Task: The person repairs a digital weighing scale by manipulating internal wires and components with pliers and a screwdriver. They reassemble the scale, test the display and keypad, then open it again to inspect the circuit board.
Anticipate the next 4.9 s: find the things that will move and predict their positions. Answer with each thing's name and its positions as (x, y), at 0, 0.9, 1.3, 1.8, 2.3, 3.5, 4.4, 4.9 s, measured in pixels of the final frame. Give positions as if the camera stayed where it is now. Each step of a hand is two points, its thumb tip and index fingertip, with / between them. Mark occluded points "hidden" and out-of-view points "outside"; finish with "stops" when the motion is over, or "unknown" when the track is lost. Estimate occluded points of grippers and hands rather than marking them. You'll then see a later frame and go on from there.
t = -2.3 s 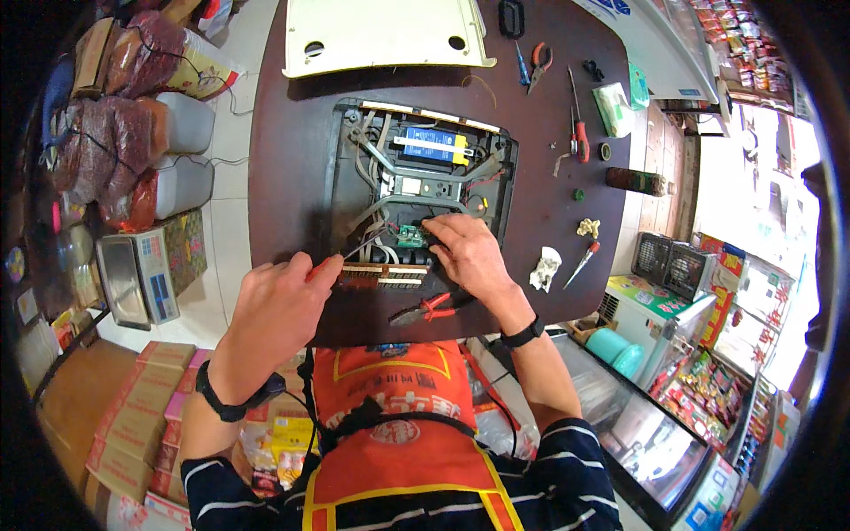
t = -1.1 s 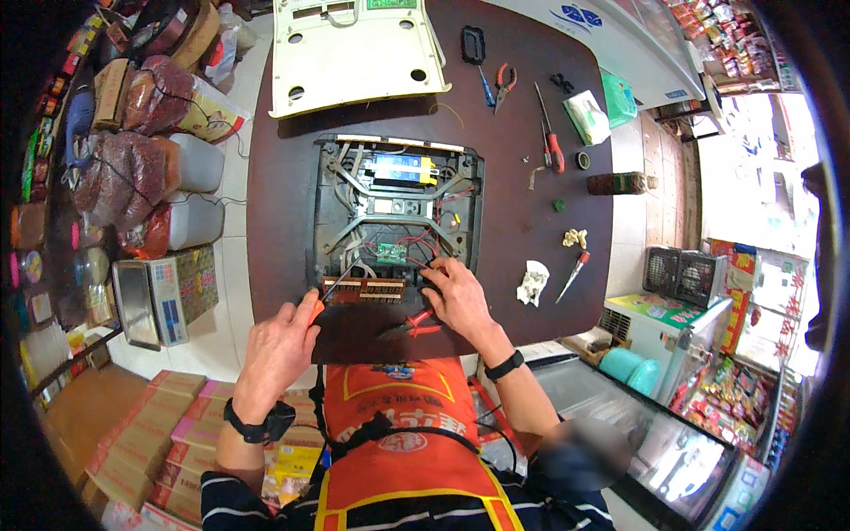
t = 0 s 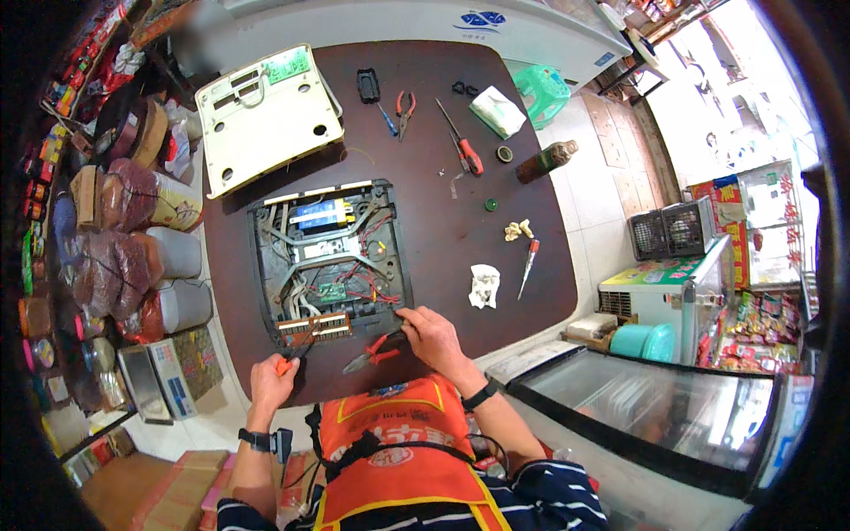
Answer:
orange-handled screwdriver: (292, 358) (258, 365) (263, 374) (271, 360) (288, 357) (297, 361) (300, 364) (313, 361)
left hand: (295, 364)/(282, 368) (271, 359)/(270, 363) (275, 371)/(274, 376) (283, 365)/(276, 360) (297, 365)/(286, 355) (305, 370)/(295, 359) (308, 373)/(299, 361) (319, 370)/(309, 359)
right hand: (406, 325)/(402, 311) (446, 254)/(448, 243) (447, 218)/(453, 200) (383, 282)/(386, 267) (381, 253)/(383, 245) (385, 234)/(393, 217) (390, 231)/(400, 207) (386, 238)/(385, 233)

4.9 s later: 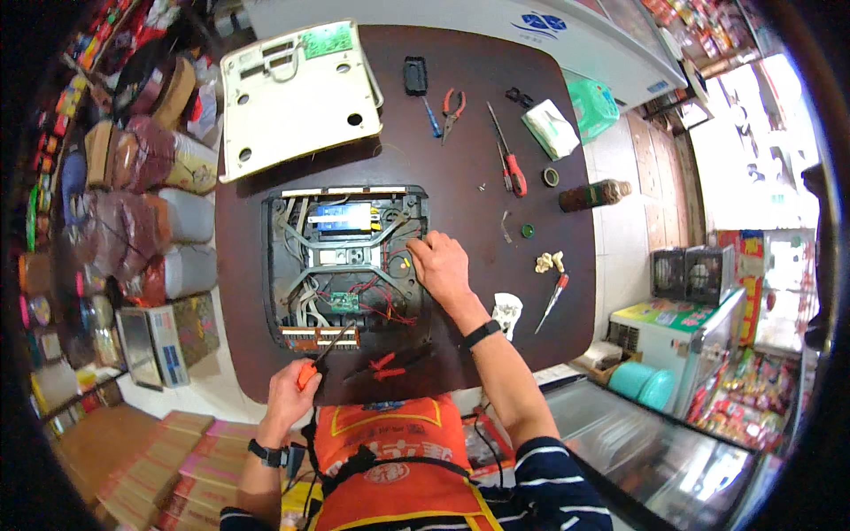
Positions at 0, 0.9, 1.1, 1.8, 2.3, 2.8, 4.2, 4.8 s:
orange-handled screwdriver: (313, 366) (332, 365) (332, 362) (332, 358) (326, 360) (311, 361) (309, 339) (309, 334)
left hand: (319, 377)/(311, 363) (327, 371)/(323, 352) (325, 370)/(321, 348) (327, 368)/(323, 344) (323, 373)/(315, 351) (310, 377)/(302, 354) (305, 360)/(298, 336) (303, 355)/(298, 330)
right hand: (411, 251)/(410, 245) (423, 257)/(422, 236) (427, 258)/(428, 231) (418, 266)/(418, 244) (419, 286)/(418, 264) (410, 305)/(411, 283) (406, 300)/(408, 285) (404, 298)/(405, 286)

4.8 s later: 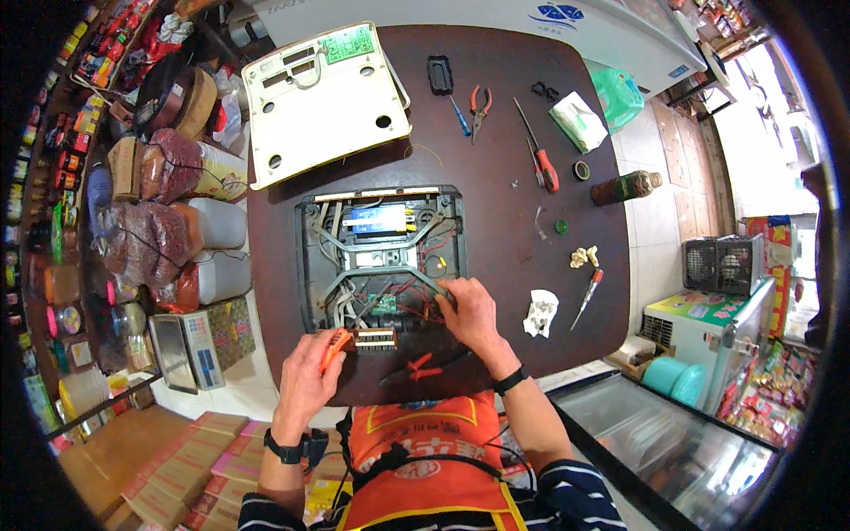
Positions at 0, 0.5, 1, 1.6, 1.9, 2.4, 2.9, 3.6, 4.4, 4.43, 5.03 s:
orange-handled screwdriver: (347, 336) (300, 274) (306, 264) (325, 219) (341, 224) (342, 221) (334, 209) (324, 218) (371, 222) (371, 222) (380, 220)
left hand: (341, 357)/(336, 333) (291, 300)/(286, 278) (295, 284)/(293, 266) (305, 221)/(306, 217) (309, 240)/(307, 236) (312, 229)/(315, 221) (323, 202)/(303, 199) (311, 221)/(295, 219) (364, 225)/(358, 221) (363, 225)/(357, 221) (378, 218)/(356, 220)

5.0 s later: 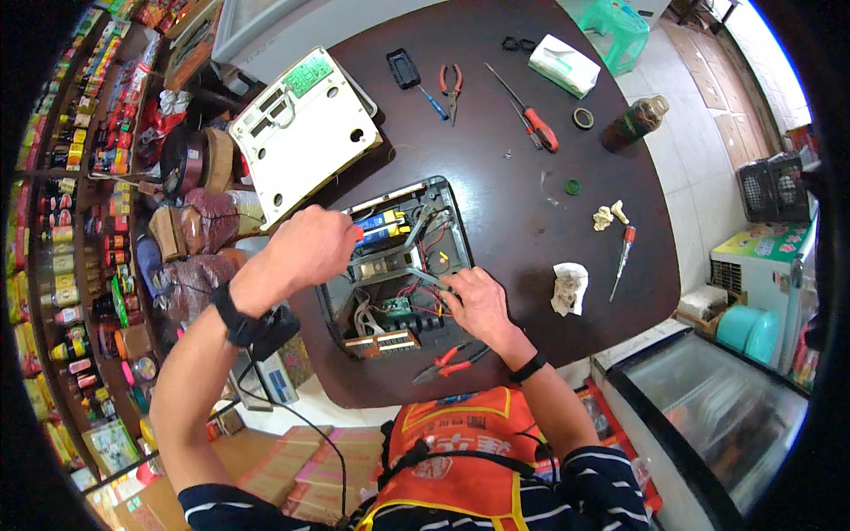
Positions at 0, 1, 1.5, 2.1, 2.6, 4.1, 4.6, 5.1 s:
orange-handled screwdriver: (360, 234) (367, 222) (367, 224) (316, 320) (337, 345) (374, 371) (415, 331) (417, 318)
left hand: (354, 233)/(340, 239) (357, 231)/(353, 230) (346, 234)/(346, 228) (315, 328)/(313, 311) (339, 351)/(337, 337) (370, 384)/(367, 364) (410, 339)/(409, 330) (409, 326)/(412, 318)
right hand: (446, 294)/(445, 280) (445, 294)/(444, 280) (440, 293)/(440, 281) (462, 297)/(476, 280) (466, 307)/(482, 279) (472, 315)/(489, 289) stops

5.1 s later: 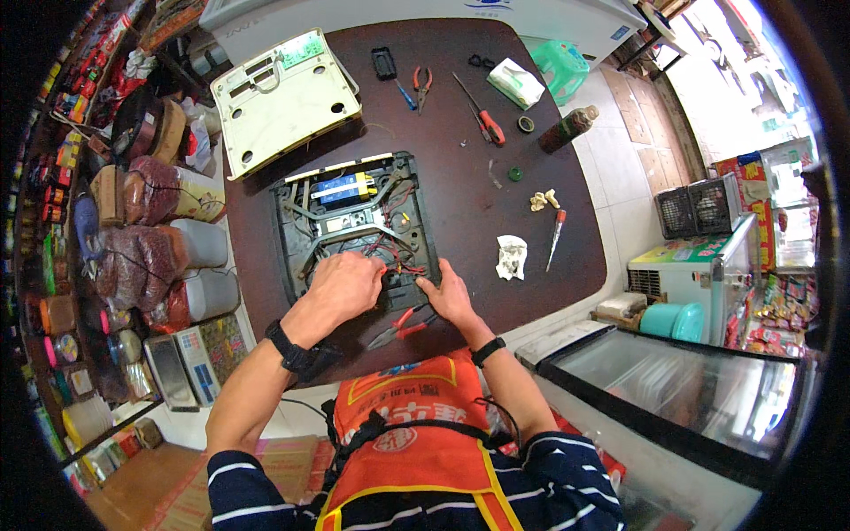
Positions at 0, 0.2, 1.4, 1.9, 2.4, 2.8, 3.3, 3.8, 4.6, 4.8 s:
orange-handled screwdriver: (382, 269) (378, 272) (392, 274) (386, 275) (342, 289) (292, 294) (274, 298) (331, 300) (335, 312) (339, 311)
left hand: (376, 276)/(376, 271) (371, 278)/(372, 271) (382, 283)/(379, 280) (377, 286)/(377, 281) (341, 292)/(343, 278) (289, 310)/(286, 296) (270, 325)/(270, 312) (329, 329)/(325, 307) (332, 336)/(330, 313) (336, 335)/(333, 312)
right hand: (419, 280)/(437, 260) (420, 280)/(438, 261) (420, 280)/(437, 262) (419, 280)/(437, 261) (421, 281)/(434, 262) (423, 273)/(425, 257) (429, 275)/(430, 262) (422, 264)/(434, 246) stops

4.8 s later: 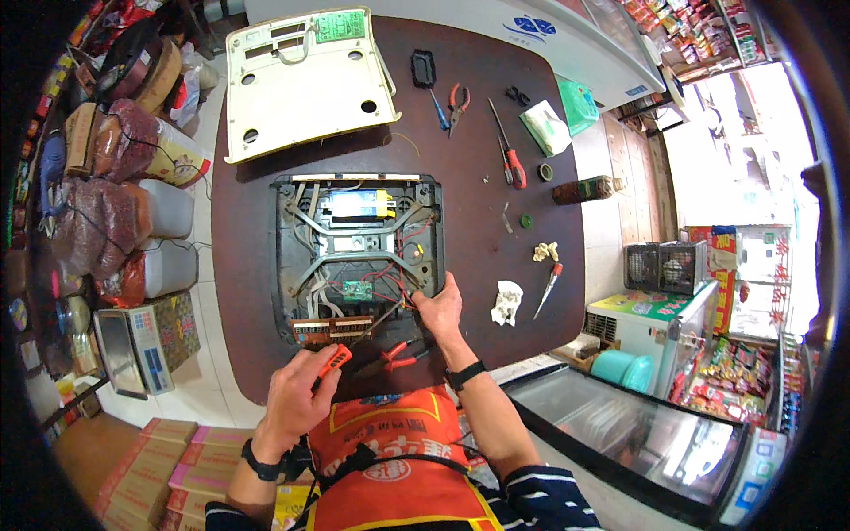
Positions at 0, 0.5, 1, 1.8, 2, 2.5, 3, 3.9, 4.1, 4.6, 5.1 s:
orange-handled screwdriver: (347, 350) (351, 351) (379, 370) (458, 307) (463, 329) (480, 302) stops
clear tester screwdriver with red cap: (550, 287) (550, 287) (550, 287) (495, 289) (463, 293) (387, 319) (399, 313) (388, 301) (389, 301) (396, 311) (385, 304)
left hand: (336, 372)/(335, 347) (338, 373)/(338, 349) (367, 385)/(371, 363) (467, 356)/(462, 321) (461, 356)/(454, 315) (383, 325)/(376, 308) (394, 320)/(390, 302) (382, 306)/(376, 292) (383, 306)/(377, 292) (383, 311)/(382, 299) (377, 308)/(371, 296)
right hand: (416, 292)/(434, 275) (413, 289)/(433, 276) (501, 299)/(504, 293) (489, 312)/(490, 304) (467, 318)/(467, 309) (421, 317)/(435, 294) (415, 317)/(423, 293) (417, 317)/(414, 294) (417, 317)/(414, 294) (434, 323)/(436, 304) (429, 326)/(435, 308)

